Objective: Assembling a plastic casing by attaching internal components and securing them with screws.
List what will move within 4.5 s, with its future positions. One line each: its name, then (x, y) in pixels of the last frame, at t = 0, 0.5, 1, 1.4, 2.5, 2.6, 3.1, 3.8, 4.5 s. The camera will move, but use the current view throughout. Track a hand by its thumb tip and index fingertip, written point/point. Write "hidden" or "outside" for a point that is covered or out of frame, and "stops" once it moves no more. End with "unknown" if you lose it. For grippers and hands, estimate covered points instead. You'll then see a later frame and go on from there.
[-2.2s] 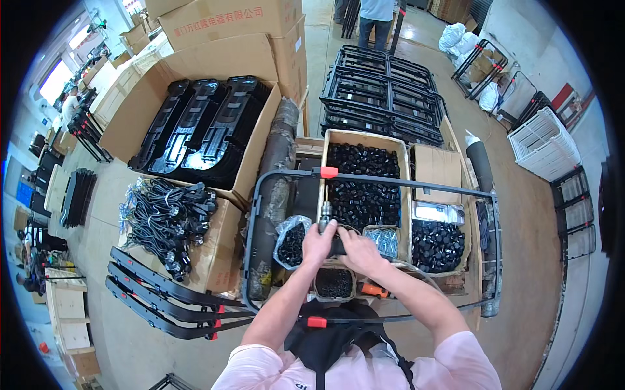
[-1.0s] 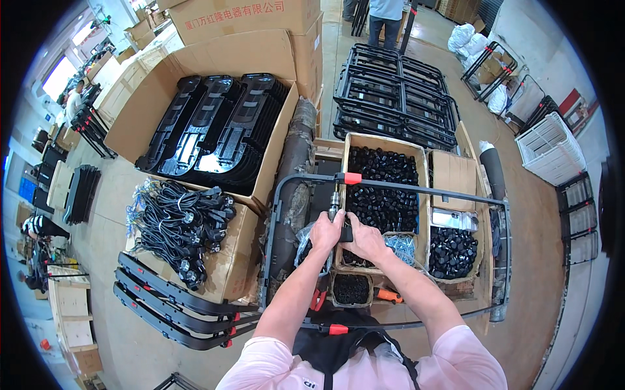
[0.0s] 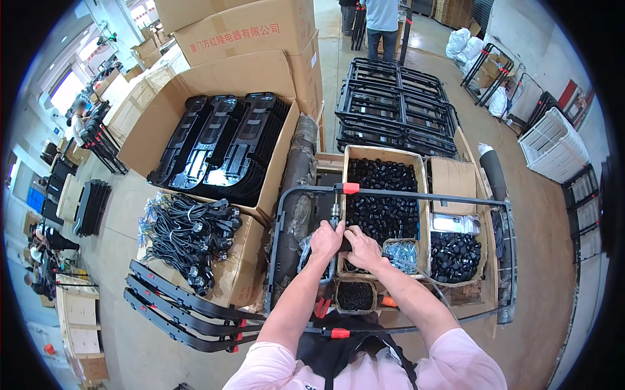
black pneumatic drill: (338, 230) (347, 237) (351, 237) (351, 235) (352, 228) (352, 228) (353, 227) (353, 233) (368, 338)
left hand: (343, 223)/(327, 230) (352, 230)/(335, 235) (355, 229)/(338, 233) (355, 227)/(338, 232) (357, 220)/(339, 224) (356, 219)/(339, 223) (358, 219)/(340, 222) (358, 225)/(341, 228) (375, 332)/(363, 330)
right hand: (345, 254)/(346, 235) (353, 262)/(357, 237) (358, 260)/(362, 234) (357, 258)/(362, 234) (359, 251)/(364, 223) (358, 250)/(363, 222) (358, 249)/(359, 230) (358, 256)/(360, 236) (369, 358)/(377, 338)

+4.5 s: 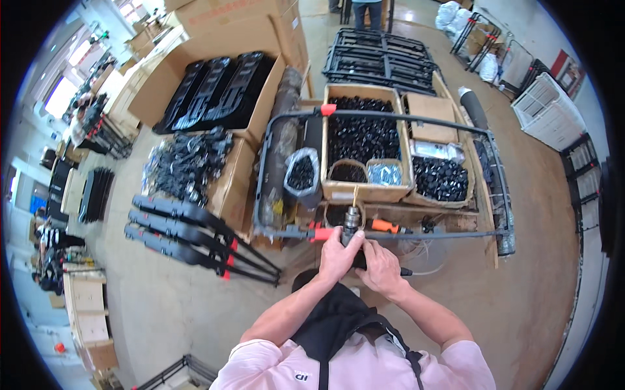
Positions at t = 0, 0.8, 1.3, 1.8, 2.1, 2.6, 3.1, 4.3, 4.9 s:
black pneumatic drill: (354, 244) (320, 286) (320, 281) (320, 276) (320, 277) (319, 282) (329, 284) (335, 276) (335, 280)
left hand: (360, 234)/(350, 238) (318, 269)/(314, 276) (320, 265)/(315, 271) (320, 259)/(316, 265) (320, 260)/(317, 268) (318, 265)/(315, 273) (328, 269)/(324, 277) (337, 259)/(329, 265) (336, 263)/(331, 267)
right hand: (359, 270)/(363, 240) (325, 303)/(325, 278) (324, 300)/(329, 273) (325, 295)/(331, 267) (323, 296)/(325, 278) (322, 300)/(325, 283) (335, 304)/(335, 282) (340, 293)/(342, 268) (340, 298)/(338, 279)

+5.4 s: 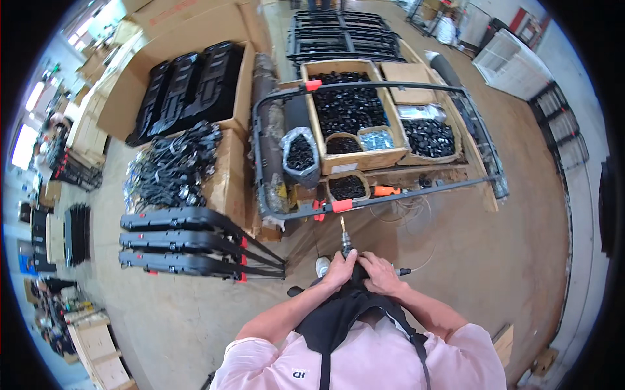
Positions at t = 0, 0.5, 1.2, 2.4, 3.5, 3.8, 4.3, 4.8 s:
black pneumatic drill: (353, 261) (426, 224) (450, 179) stops
round black plastic cap: hidden hidden hidden (443, 103) (448, 88) stops
round black plastic cap: hidden hidden hidden (443, 151) (493, 165) (503, 176) (499, 175) (496, 176)
left hand: (354, 249)/(349, 258) (404, 221)/(401, 217) (392, 150)/(393, 144) (444, 99)/(440, 99) (450, 90)/(452, 88) (447, 87)/(451, 87) (453, 89)/(453, 88) (452, 85)/(454, 86)
right hand: (367, 278)/(360, 257) (418, 244)/(426, 230) (444, 196)/(450, 185) (444, 158)/(439, 151) (490, 172)/(492, 166) (500, 183)/(502, 177) (495, 183)/(498, 178) (494, 178)/(498, 182)

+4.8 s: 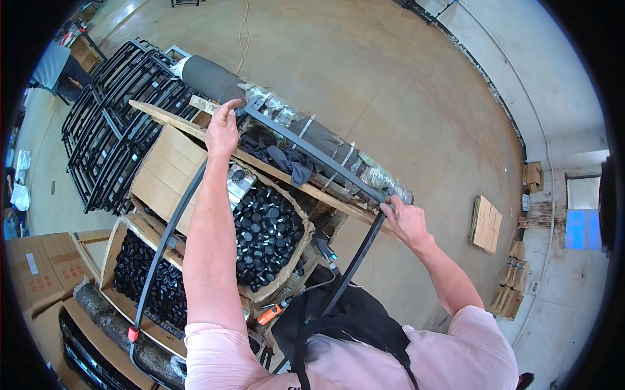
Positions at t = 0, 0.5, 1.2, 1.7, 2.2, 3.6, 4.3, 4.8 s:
black metal frame with red clips: (262, 249) (262, 249) (262, 249) (262, 249) (262, 249) (242, 278) (229, 289) (240, 252)
left hand: (233, 109)/(239, 102) (240, 113)/(238, 102) (247, 114)/(245, 105) (242, 114)/(241, 105) (259, 110)/(236, 90) (258, 357)/(256, 355) (258, 389)/(255, 387) outside
right hand: (384, 209)/(392, 203) (388, 220)/(400, 210) (393, 228)/(403, 221) (403, 226)/(402, 219) (384, 222)/(396, 212) (247, 120)/(245, 118) (249, 95)/(240, 85) (245, 89)/(256, 79)

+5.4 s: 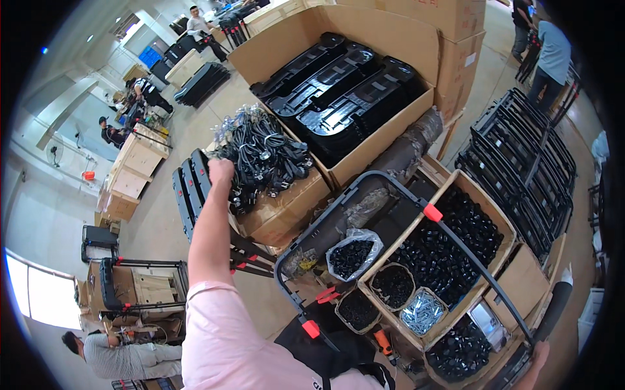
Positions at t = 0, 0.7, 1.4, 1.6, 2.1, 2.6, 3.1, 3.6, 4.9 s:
black metal frame with red clips: (405, 307) (415, 304) (420, 300) stops
black power cord with colored wire ends: (225, 168) (342, 258) (416, 348) (396, 355) (316, 376) outside outside (290, 388) (285, 321)
left hand: (227, 160)/(223, 164) (330, 270)/(345, 269) (395, 361)/(393, 368) (382, 368)/(377, 375) (296, 370)/(295, 367) (277, 363)/(303, 361) (299, 378)/(312, 382) (289, 365)/(302, 367) (292, 297)/(299, 302)
right hand: (541, 339)/(539, 347) (536, 332)/(535, 339) (462, 327)/(442, 319) (469, 325)/(457, 330) (443, 387)/(425, 388) outside outside (302, 386)/outside (296, 317)/(292, 321)

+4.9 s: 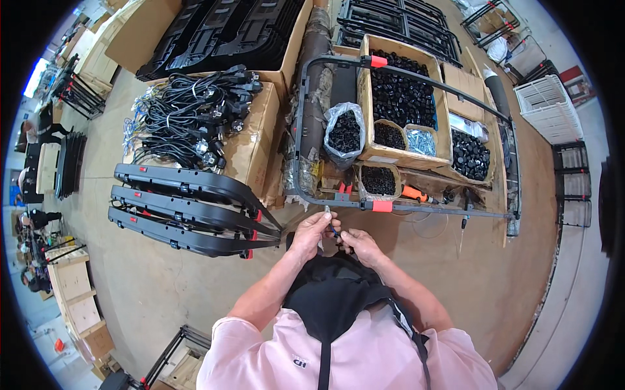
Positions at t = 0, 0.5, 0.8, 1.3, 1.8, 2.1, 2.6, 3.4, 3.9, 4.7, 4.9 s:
black power cord with colored wire ends: (339, 244) (333, 240) (330, 238) (326, 226) (323, 235) (317, 227) (320, 219) (323, 208) (330, 183) (318, 178) (318, 174)
left hand: (327, 215)/(334, 214) (328, 213)/(334, 213) (324, 211)/(331, 214) (309, 231)/(308, 228) (322, 247)/(325, 252) (313, 244)/(319, 250) (317, 242)/(322, 243) (319, 226)/(327, 231) (323, 207)/(327, 210) stops
right hand: (342, 233)/(341, 242) (335, 234)/(333, 243) (335, 233)/(331, 242) (331, 217)/(325, 222) (349, 202)/(352, 201) (327, 188)/(332, 193) (330, 165)/(329, 175) (335, 134)/(332, 144) (334, 159)/(339, 168) (308, 156)/(314, 160) (343, 132)/(343, 131)

